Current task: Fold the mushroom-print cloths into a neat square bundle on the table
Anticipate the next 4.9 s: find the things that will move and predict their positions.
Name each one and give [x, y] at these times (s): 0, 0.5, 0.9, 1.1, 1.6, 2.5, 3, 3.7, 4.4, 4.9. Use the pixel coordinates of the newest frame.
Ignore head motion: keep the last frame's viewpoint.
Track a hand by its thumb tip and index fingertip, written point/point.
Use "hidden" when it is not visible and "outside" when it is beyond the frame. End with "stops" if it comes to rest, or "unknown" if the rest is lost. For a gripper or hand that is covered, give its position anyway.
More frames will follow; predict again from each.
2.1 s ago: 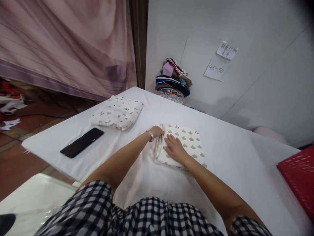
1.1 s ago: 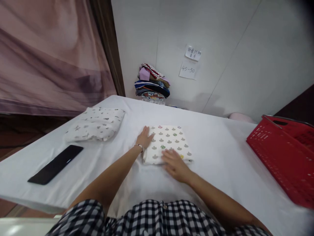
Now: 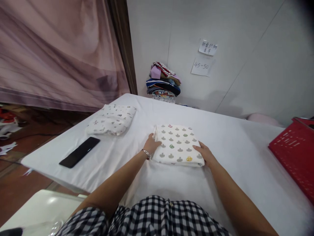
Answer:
white mushroom-print cloth: [177, 144] [174, 144] [172, 146] [173, 146] [172, 147] [171, 148] [170, 146] [172, 147] [171, 149] [170, 149]
left hand: [160, 142]/[153, 132] [157, 140]/[152, 132] [155, 140]/[151, 132] [155, 139]/[152, 131] [155, 140]/[151, 134] [153, 150]/[149, 139] [150, 152]/[147, 142] [164, 143]/[162, 133] [167, 137]/[163, 129] [162, 136]/[159, 128]
right hand: [193, 146]/[194, 141] [190, 150]/[191, 143] [188, 152]/[189, 144] [189, 152]/[190, 146] [189, 150]/[192, 146] [187, 157]/[194, 147] [174, 161]/[173, 149] [162, 169]/[161, 154] unknown

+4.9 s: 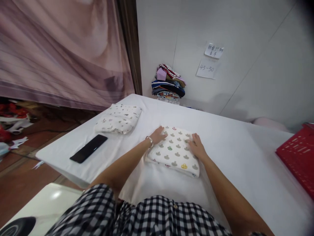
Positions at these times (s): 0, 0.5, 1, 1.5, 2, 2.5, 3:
left hand: [167, 136]/[164, 129] [155, 150]/[150, 144] [159, 156]/[155, 146] [159, 163]/[163, 158] [151, 161]/[160, 157] [150, 163]/[160, 157] [150, 155]/[155, 150]
right hand: [189, 141]/[192, 135] [195, 162]/[202, 154] [201, 164]/[203, 155] [195, 172]/[192, 162] [199, 175]/[192, 163] [199, 173]/[202, 160] [200, 174]/[202, 159]

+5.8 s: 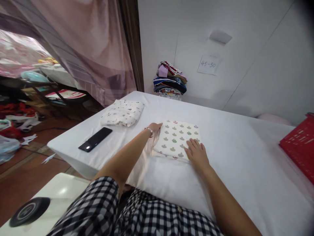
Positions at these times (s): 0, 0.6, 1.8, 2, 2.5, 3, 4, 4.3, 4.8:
left hand: [162, 124]/[159, 130] [159, 135]/[158, 137] [157, 141]/[156, 142] [157, 141]/[156, 142] [156, 142]/[156, 143] [161, 137]/[158, 139] [169, 136]/[164, 129] [174, 130]/[169, 122] [172, 128]/[166, 122]

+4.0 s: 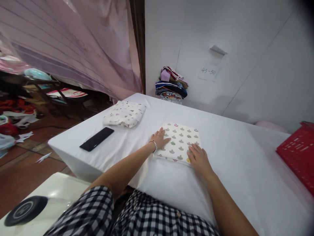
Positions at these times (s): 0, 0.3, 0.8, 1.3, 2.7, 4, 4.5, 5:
white mushroom-print cloth: [178, 142] [178, 145] [178, 144] [179, 143] [172, 149] [178, 141] [181, 136] [181, 136]
left hand: [170, 138]/[166, 131] [176, 132]/[171, 125] [173, 131]/[168, 124] [173, 130]/[168, 124] [150, 137]/[145, 131] [161, 136]/[158, 134] [166, 128]/[164, 131] [169, 129]/[164, 129]
right hand: [190, 153]/[188, 148] [184, 140]/[184, 134] [183, 135]/[184, 130] [190, 137]/[191, 133] [197, 154]/[201, 145] [187, 128]/[187, 129] [191, 131]/[190, 132] [190, 128]/[190, 127]

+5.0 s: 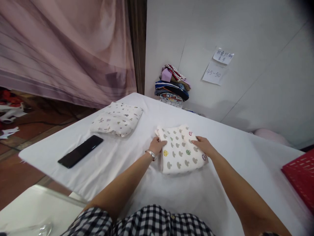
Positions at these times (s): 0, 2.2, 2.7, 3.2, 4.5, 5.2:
white mushroom-print cloth: [181, 149] [198, 159] [196, 156] [188, 150] [176, 155] [175, 158]
left hand: [167, 142]/[162, 140] [162, 148]/[162, 147] [164, 151]/[165, 149] [167, 153]/[168, 150] [163, 150]/[155, 142] [162, 142]/[161, 135]
right hand: [192, 141]/[191, 139] [205, 152]/[197, 151] [204, 151]/[203, 142] [186, 149]/[190, 138] [194, 153]/[196, 147] [194, 145]/[192, 139]

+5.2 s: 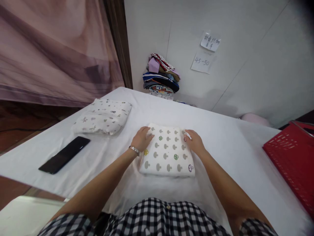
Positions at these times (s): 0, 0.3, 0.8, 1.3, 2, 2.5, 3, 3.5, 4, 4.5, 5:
white mushroom-print cloth: [167, 150] [167, 151] [167, 152] [167, 150] [167, 149] [167, 149] [167, 150] [176, 149] [192, 151] [217, 154] outside
left hand: [153, 136]/[151, 129] [160, 128]/[162, 128] [160, 126]/[161, 127] [159, 124]/[159, 125] [170, 134]/[168, 127] [149, 139]/[144, 135] [154, 141]/[151, 142] [177, 145]/[170, 137] [195, 156]/[191, 146] [206, 172]/[200, 159] [189, 167]/[188, 166]
right hand: [185, 136]/[183, 130] [176, 130]/[174, 129] [176, 129]/[175, 128] [177, 127]/[175, 126] [169, 133]/[170, 128] [189, 147]/[192, 141] [185, 145]/[181, 147] [184, 147]/[184, 143] [191, 157]/[196, 151] [227, 163]/[226, 152] outside

